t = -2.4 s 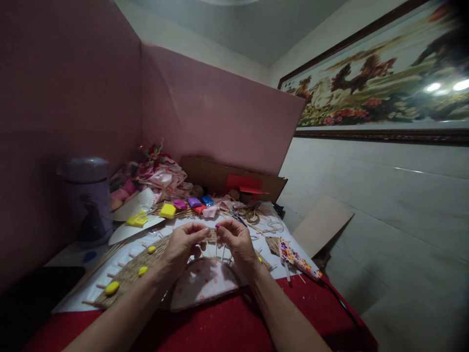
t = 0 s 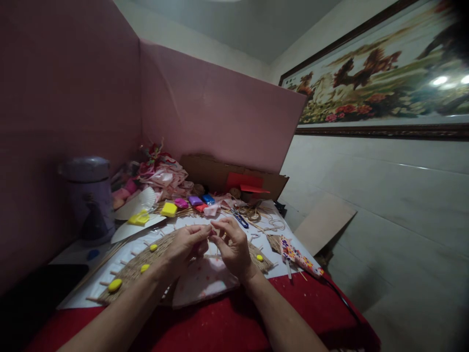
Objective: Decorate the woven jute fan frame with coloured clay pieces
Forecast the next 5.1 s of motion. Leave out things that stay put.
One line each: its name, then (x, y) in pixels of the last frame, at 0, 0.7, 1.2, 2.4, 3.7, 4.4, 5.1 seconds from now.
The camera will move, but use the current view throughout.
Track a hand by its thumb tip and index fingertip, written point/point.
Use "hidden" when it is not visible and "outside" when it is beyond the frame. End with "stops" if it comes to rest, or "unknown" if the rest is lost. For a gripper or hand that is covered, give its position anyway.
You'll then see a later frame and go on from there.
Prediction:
small magenta clay piece: (213, 230) (214, 231) hidden hidden (272, 264) (264, 260) (264, 258)
left hand: (213, 227)/(210, 240) (214, 228)/(214, 238) (213, 229)/(211, 239) (213, 227)/(212, 238) (243, 245)/(245, 246) (250, 250)/(252, 256) (250, 251)/(252, 257)
right hand: (213, 236)/(209, 228) (213, 234)/(210, 231) (213, 235)/(209, 232) (214, 233)/(211, 234) (276, 263)/(276, 267) (267, 261)/(264, 265) (270, 260)/(264, 261)

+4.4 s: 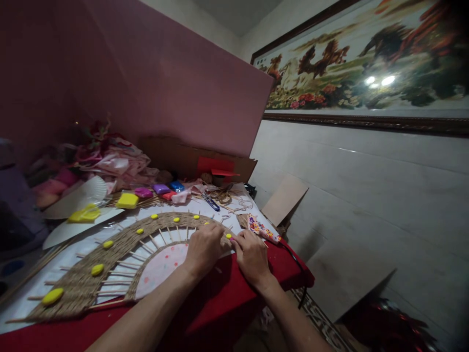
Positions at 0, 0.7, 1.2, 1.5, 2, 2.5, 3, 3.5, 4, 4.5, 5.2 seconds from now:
left hand: (218, 233)/(221, 237) (219, 233)/(221, 238) (226, 243)/(229, 243) (225, 243)/(224, 247) (225, 245)/(225, 248) (225, 244)/(224, 249) (224, 243)/(224, 247) (224, 243)/(225, 247) (225, 243)/(227, 245) (224, 244)/(228, 243) (222, 240)/(225, 245)
right hand: (234, 239)/(232, 243) (237, 238)/(232, 239) (240, 242)/(232, 240) (242, 244)/(230, 237) stops

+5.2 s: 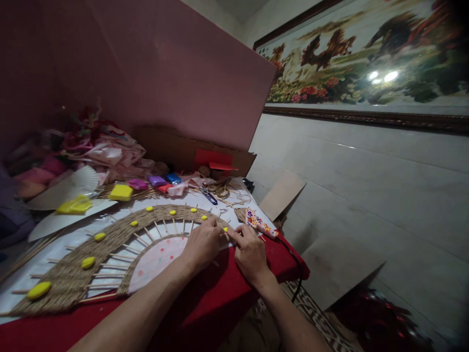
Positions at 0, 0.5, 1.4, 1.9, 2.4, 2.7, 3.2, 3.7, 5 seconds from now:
magenta clay lump: hidden (204, 221) (216, 223) (215, 221) (220, 225) (218, 227) (212, 224) (207, 221) hidden
small magenta clay piece: hidden hidden hidden hidden hidden hidden (226, 217) (225, 219) (218, 223)
left hand: (218, 234)/(222, 239) (211, 212)/(212, 204) (220, 219)/(218, 221) (222, 222)/(216, 220) (221, 223)/(215, 221) (221, 222)/(216, 223) (221, 217)/(219, 219) (224, 221)/(218, 223) (220, 217)/(217, 225)
right hand: (238, 239)/(225, 232) (236, 224)/(237, 231) (222, 223)/(218, 226) (221, 226)/(217, 224) (220, 229)/(219, 223) (222, 226)/(218, 228) (229, 214)/(227, 216) (227, 217)/(226, 216) (221, 222)/(221, 224)

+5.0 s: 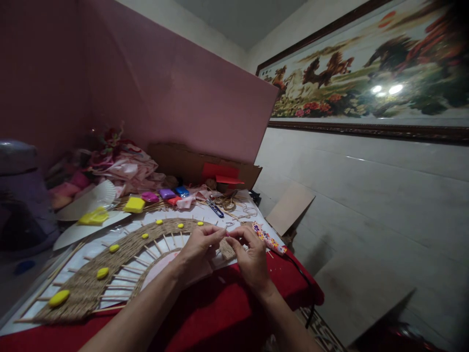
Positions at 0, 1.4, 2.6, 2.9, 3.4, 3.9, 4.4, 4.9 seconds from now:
left hand: (228, 230)/(224, 239) (229, 231)/(221, 245) (221, 224)/(223, 231) (223, 229)/(224, 229) (220, 224)/(224, 227) (224, 227)/(219, 238) (221, 222)/(222, 237) (226, 229)/(219, 235)
right hand: (229, 236)/(229, 238) (231, 236)/(227, 237) (232, 238)/(225, 233) (222, 247)/(216, 233) (226, 252)/(216, 234) (228, 246)/(222, 227) (227, 233)/(223, 230) (228, 232)/(223, 222)

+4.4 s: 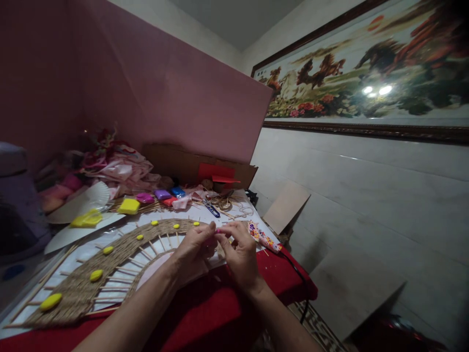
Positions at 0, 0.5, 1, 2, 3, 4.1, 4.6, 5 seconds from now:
small magenta clay piece: (217, 231) hidden hidden (218, 228) (221, 233) (234, 241) stops
left hand: (216, 222)/(217, 236) (220, 228)/(214, 234) (218, 226)/(213, 237) (215, 222)/(212, 239) (221, 227)/(214, 240) (221, 237)/(224, 237) (223, 240)/(224, 241) (220, 244)/(224, 247)
right hand: (222, 232)/(218, 230) (223, 232)/(218, 221) (226, 230)/(220, 226) (223, 234)/(217, 231) (223, 235)/(220, 231) (234, 239)/(233, 239) (231, 240)/(232, 242) (237, 242)/(231, 241)

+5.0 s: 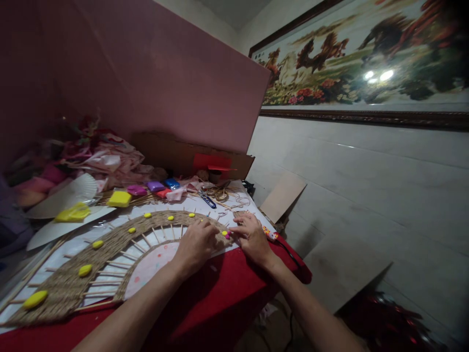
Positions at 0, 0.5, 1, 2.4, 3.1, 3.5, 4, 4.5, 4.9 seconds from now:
magenta clay lump: hidden hidden hidden hidden (191, 222) (200, 221) (197, 222) (201, 221) (193, 228)
left hand: (216, 235)/(219, 238) (220, 241)/(223, 245) (220, 242)/(223, 245) (217, 235)/(224, 231) (191, 199)/(197, 213) (204, 212)/(200, 216) (203, 217)/(197, 216) stops
right hand: (233, 233)/(227, 231) (237, 234)/(227, 232) (239, 236)/(226, 234) (241, 236)/(227, 230) (194, 224)/(188, 223) (203, 219)/(199, 222) (203, 221)/(199, 222) (202, 220)/(201, 221) (202, 221)/(203, 224)

